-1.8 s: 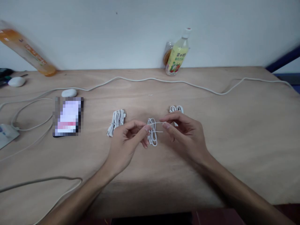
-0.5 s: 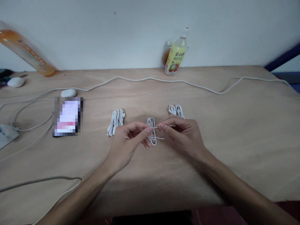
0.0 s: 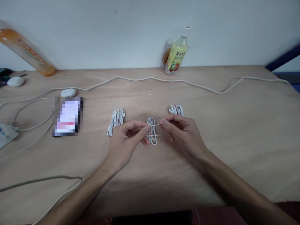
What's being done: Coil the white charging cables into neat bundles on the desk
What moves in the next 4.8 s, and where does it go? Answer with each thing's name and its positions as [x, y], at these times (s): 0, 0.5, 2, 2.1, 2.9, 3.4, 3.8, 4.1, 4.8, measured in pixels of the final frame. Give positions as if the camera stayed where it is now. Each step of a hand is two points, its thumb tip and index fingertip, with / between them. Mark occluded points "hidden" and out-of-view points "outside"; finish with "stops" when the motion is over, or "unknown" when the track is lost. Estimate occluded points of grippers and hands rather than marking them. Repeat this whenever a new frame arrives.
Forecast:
right hand: [160, 121]/[159, 126] [156, 124]/[158, 131] [156, 125]/[157, 131] [155, 127]/[156, 132] stops

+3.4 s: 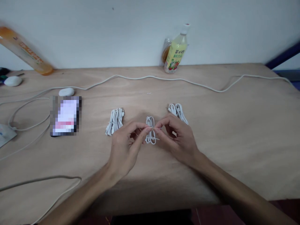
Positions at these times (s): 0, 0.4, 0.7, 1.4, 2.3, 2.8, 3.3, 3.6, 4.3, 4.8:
left hand: [150, 129]/[151, 134] [151, 129]/[152, 133] [151, 129]/[152, 132] [150, 129]/[150, 133] [150, 129]/[151, 133] [150, 129]/[151, 133] [151, 128]/[151, 133] [151, 129]/[151, 132] [147, 123]/[147, 128] [149, 125]/[151, 134]
right hand: [155, 127]/[156, 132] [156, 127]/[157, 133] [156, 127]/[158, 133] [156, 127]/[157, 131] [157, 127]/[157, 132] [156, 128]/[156, 131] [156, 127]/[156, 131] [156, 126]/[157, 130] [149, 134]/[150, 131] [152, 129]/[152, 132]

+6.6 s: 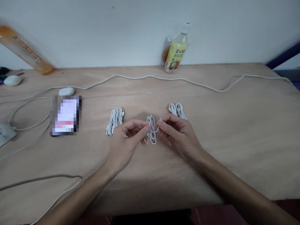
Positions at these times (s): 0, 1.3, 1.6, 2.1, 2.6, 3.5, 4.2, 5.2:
white twist tie: [154, 130] [148, 131] [147, 130] [148, 131] [148, 131] [150, 130] [150, 130] [153, 129]
left hand: [153, 127]/[151, 129] [157, 134]/[155, 132] [157, 132]/[155, 133] [155, 132]/[155, 135] [157, 132]/[155, 133] [157, 133]/[155, 134] [157, 133]/[155, 137] [153, 128]/[153, 139]
right hand: [157, 121]/[159, 129] [154, 127]/[155, 130] [154, 128]/[155, 130] [153, 128]/[155, 131] [155, 126]/[157, 129] [154, 124]/[155, 129] [153, 124]/[155, 132] [153, 127]/[155, 130]

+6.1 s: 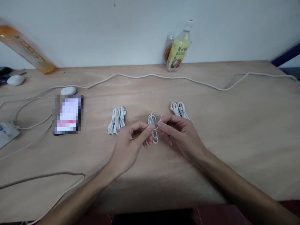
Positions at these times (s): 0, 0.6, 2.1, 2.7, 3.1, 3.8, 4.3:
white twist tie: [155, 128] [154, 127] [154, 127] [161, 117] [162, 120] [159, 115] [159, 115]
left hand: [156, 127]/[155, 138] [153, 124]/[153, 135] [153, 124]/[154, 132] [148, 123]/[148, 125] [147, 129]/[149, 128] [147, 129]/[149, 124] [151, 131]/[153, 124]
right hand: [157, 123]/[157, 128] [155, 124]/[156, 129] [155, 124]/[158, 129] [160, 118]/[162, 123] [163, 121]/[163, 125] [153, 129]/[155, 132] [154, 129]/[156, 131]

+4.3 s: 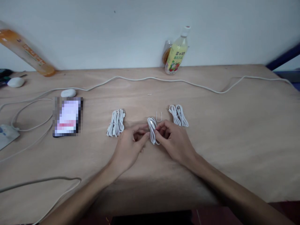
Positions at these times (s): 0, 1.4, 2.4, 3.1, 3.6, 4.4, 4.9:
white USB charging cable: [153, 131] [153, 134] [153, 132] [148, 130] [146, 129] [152, 127] [156, 124]
left hand: [150, 133]/[152, 127] [148, 134]/[149, 127] [149, 125]/[145, 123] [151, 124]/[152, 119] [145, 122]/[145, 119] [152, 132]/[155, 125] [146, 134]/[150, 124]
right hand: [153, 131]/[155, 133] [161, 124]/[158, 126] [159, 123]/[159, 131] [157, 126]/[153, 128] [155, 125]/[151, 126] [160, 119]/[157, 121] [163, 115]/[161, 117]

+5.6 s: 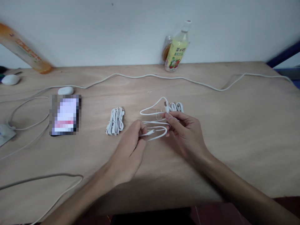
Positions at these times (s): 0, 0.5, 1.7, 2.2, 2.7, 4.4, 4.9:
white USB charging cable: [155, 122] [153, 128] [144, 124] [151, 126] [152, 126] [143, 124] [146, 127]
left hand: [143, 136]/[146, 140] [150, 135]/[148, 124] [136, 110]/[149, 119] [159, 131]/[148, 128] [151, 119]/[148, 132] [140, 117]/[141, 125] [148, 121]/[151, 129]
right hand: [163, 113]/[160, 117] [162, 117]/[162, 125] [155, 125]/[154, 132] [158, 122]/[157, 126] [163, 118]/[160, 124] [153, 128]/[154, 120] [152, 129]/[154, 128]

